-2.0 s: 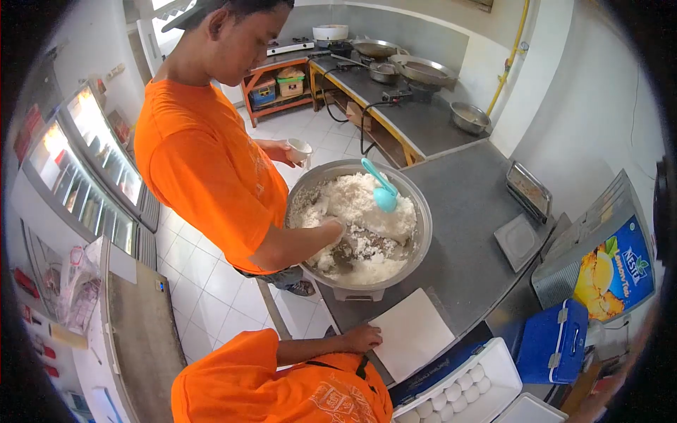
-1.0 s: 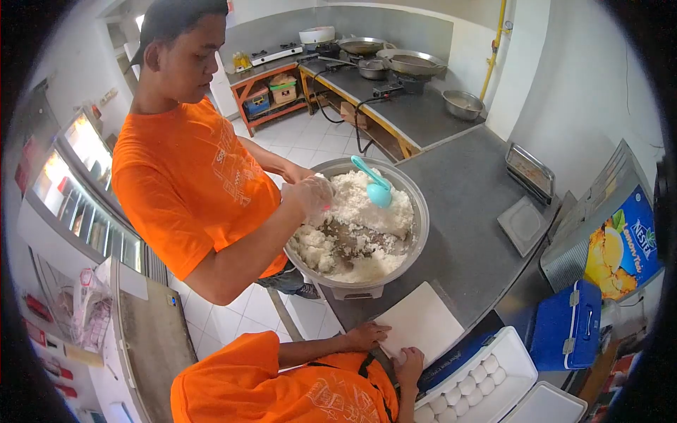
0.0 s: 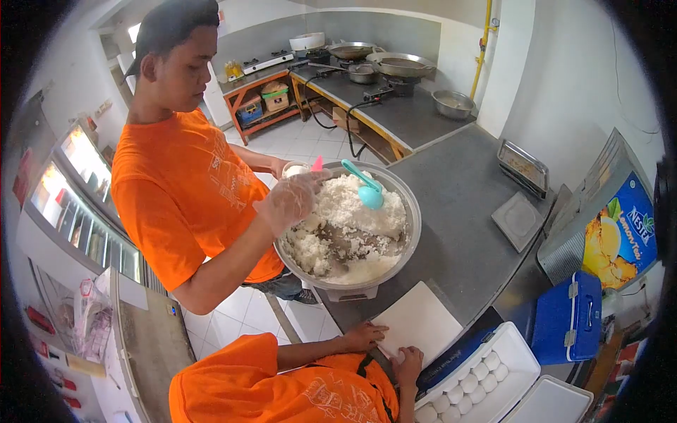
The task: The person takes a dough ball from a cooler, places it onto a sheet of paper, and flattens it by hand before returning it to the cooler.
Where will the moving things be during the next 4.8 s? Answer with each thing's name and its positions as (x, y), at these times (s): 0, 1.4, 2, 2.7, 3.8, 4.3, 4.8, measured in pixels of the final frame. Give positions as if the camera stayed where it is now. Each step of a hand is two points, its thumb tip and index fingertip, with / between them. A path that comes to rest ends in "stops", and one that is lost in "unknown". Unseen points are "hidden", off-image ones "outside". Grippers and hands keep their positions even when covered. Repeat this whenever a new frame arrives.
left hand: (376, 345)/(381, 338) (377, 344)/(381, 338) (383, 342)/(387, 337) (383, 341)/(388, 338) (395, 318)/(396, 310) (396, 353)/(412, 336) (406, 352)/(419, 338)
right hand: (393, 360)/(401, 350) (395, 360)/(402, 351) (404, 363)/(406, 357) (404, 363)/(406, 359) (435, 354)/(435, 358) (447, 322)/(455, 322) (444, 331)/(446, 325)

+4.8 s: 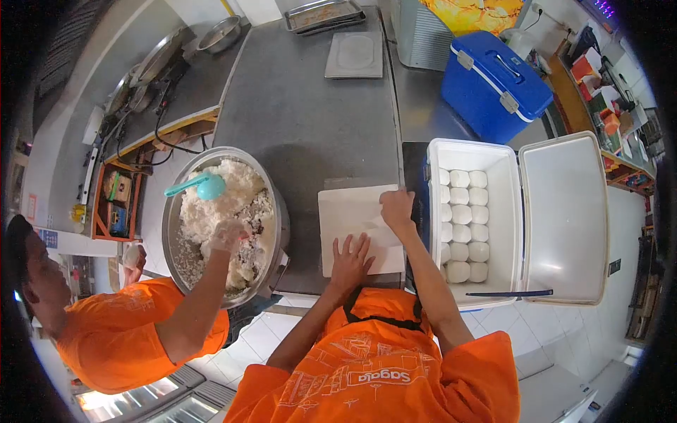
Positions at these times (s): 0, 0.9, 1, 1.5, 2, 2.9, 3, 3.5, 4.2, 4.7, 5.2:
white rice ball: (359, 232) (362, 235) (359, 233) (360, 239) (359, 241) (378, 231) (390, 240) (447, 269) (440, 272) stops
white wrapping paper sheet: (362, 226) (362, 232) (359, 232) (360, 238) (359, 241) (378, 230) (390, 240) (447, 269) (440, 272) stops
left hand: (372, 258)/(368, 238) (350, 251)/(347, 234) (346, 239)/(345, 224) (345, 247)/(346, 239) (347, 240)/(349, 230) (365, 236)/(373, 233) (373, 241)/(379, 236) (355, 278)/(359, 268) (354, 273)/(354, 271) stops
right hand: (385, 207)/(380, 199) (377, 245)/(376, 233) (375, 230)/(375, 221) (382, 246)/(377, 237) (372, 234)/(369, 229) (369, 239)/(385, 217) (388, 243)/(392, 227) (449, 266)/(456, 264) (448, 262)/(450, 263) (443, 267)/(442, 256) (455, 282)/(455, 283)

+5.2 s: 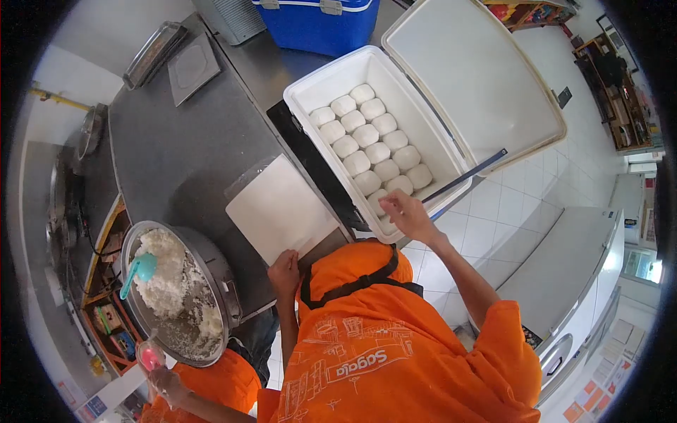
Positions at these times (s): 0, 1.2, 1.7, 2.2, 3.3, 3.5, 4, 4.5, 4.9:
left hand: (295, 254)/(292, 252) (292, 253)/(289, 252) (294, 255)/(291, 252) (294, 256)/(291, 253) (284, 239)/(281, 220) (269, 250)/(260, 241) (294, 245)/(281, 230) (298, 239)/(276, 225) (281, 240)/(265, 230)
right hand: (385, 206)/(389, 206) (316, 232)/(318, 231) (314, 230)/(315, 228) (314, 230)/(314, 228) (315, 229)/(314, 226) (300, 214)/(301, 211) (309, 195)/(308, 184) (264, 197)/(265, 195) (283, 230)/(274, 220)

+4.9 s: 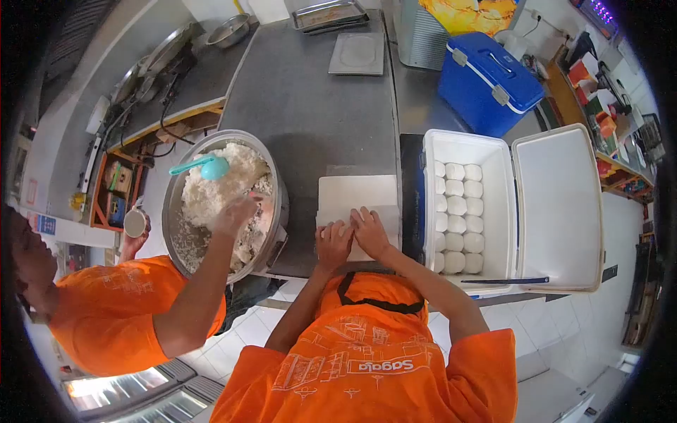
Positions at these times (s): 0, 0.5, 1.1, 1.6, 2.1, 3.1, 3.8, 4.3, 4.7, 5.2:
white rice ball: (354, 219) (354, 215) (352, 222) (354, 226) (364, 222) (477, 179) (477, 171) stops
white wrapping paper sheet: (358, 220) (355, 214) (353, 221) (354, 224) (362, 221) (476, 180) (477, 171) stops
left hand: (352, 236)/(348, 219) (340, 216)/(341, 200) (339, 227)/(338, 215) (348, 222)/(347, 209) (350, 215)/(354, 206) (355, 256)/(355, 229) (353, 253)/(355, 249) (356, 256)/(355, 252) (349, 274)/(350, 262) (203, 407)/(208, 397)
right hand: (357, 230)/(356, 217) (371, 211)/(373, 206) (373, 223)/(370, 220) (362, 230)/(356, 216) (371, 214)/(358, 213) (478, 180)/(478, 181) (471, 194)/(470, 199) (431, 243)/(436, 240) (375, 256)/(376, 249) (376, 255)/(371, 248)

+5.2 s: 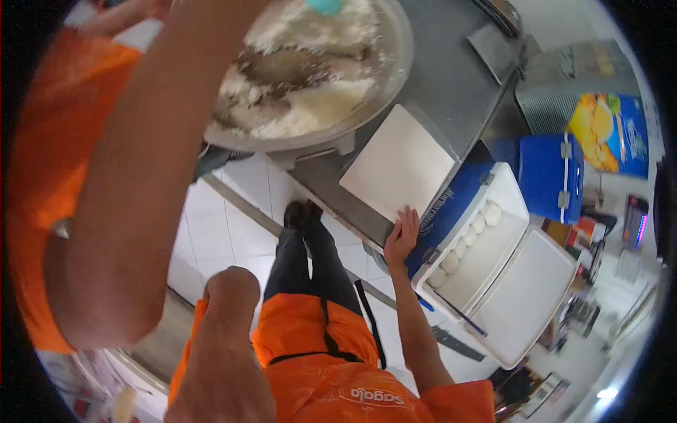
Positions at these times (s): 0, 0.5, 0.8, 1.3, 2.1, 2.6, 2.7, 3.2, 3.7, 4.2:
left hand: outside/(197, 419) (174, 392)/(196, 384) (214, 365)/(247, 320) (371, 213)/(383, 188) (351, 217)/(359, 209) (348, 213)/(360, 206) (347, 211)/(359, 205) (350, 213)/(361, 208) stops
right hand: (400, 221)/(400, 211) (398, 222)/(400, 212) (399, 222)/(401, 213) (401, 223)/(403, 215) (389, 233)/(393, 228) (390, 232)/(401, 222) (393, 233)/(403, 226) (393, 232)/(399, 232) (391, 231)/(395, 232) (392, 228)/(395, 225)

